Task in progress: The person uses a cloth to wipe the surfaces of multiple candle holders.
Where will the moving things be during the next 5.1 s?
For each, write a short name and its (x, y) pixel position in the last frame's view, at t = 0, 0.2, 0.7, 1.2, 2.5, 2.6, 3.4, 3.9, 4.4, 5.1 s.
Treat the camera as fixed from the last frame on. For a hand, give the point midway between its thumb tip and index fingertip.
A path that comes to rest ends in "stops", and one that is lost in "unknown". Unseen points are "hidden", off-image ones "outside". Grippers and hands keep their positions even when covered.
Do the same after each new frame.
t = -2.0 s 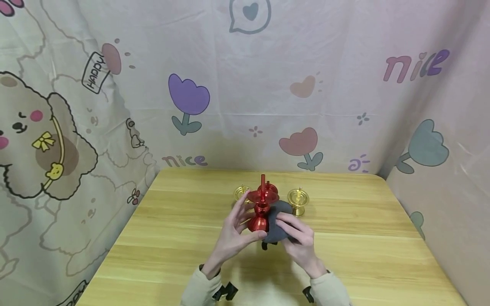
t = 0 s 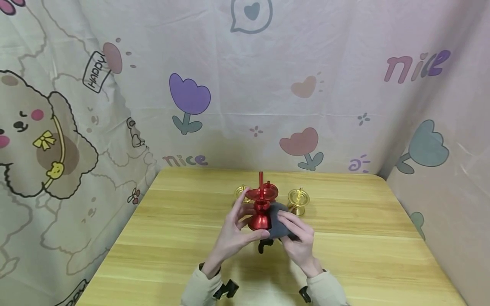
red metal candle holder: (261, 207) (263, 207) (263, 206) (263, 205) (261, 211) (260, 213) (255, 223) (230, 211) (221, 211) (221, 211)
dark gray cleaning cloth: (278, 224) (278, 229) (278, 226) (279, 224) (278, 225) (277, 224) (274, 237) (280, 241) (282, 241) (302, 236)
left hand: (254, 210) (252, 209) (253, 209) (253, 210) (256, 209) (255, 206) (252, 211) (225, 205) (215, 207) (215, 209)
right hand: (275, 224) (276, 222) (276, 225) (276, 224) (277, 226) (274, 228) (272, 238) (284, 233) (290, 233) (308, 221)

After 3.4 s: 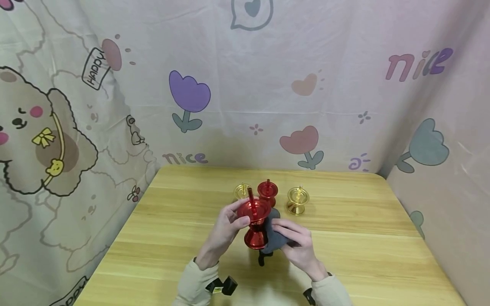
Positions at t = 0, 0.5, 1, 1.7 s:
red metal candle holder: (255, 222) (229, 209) (220, 209) (220, 209)
dark gray cleaning cloth: (273, 235) (279, 240) (282, 240) (301, 234)
left hand: (251, 209) (224, 203) (215, 205) (214, 207)
right hand: (272, 236) (284, 232) (290, 231) (307, 219)

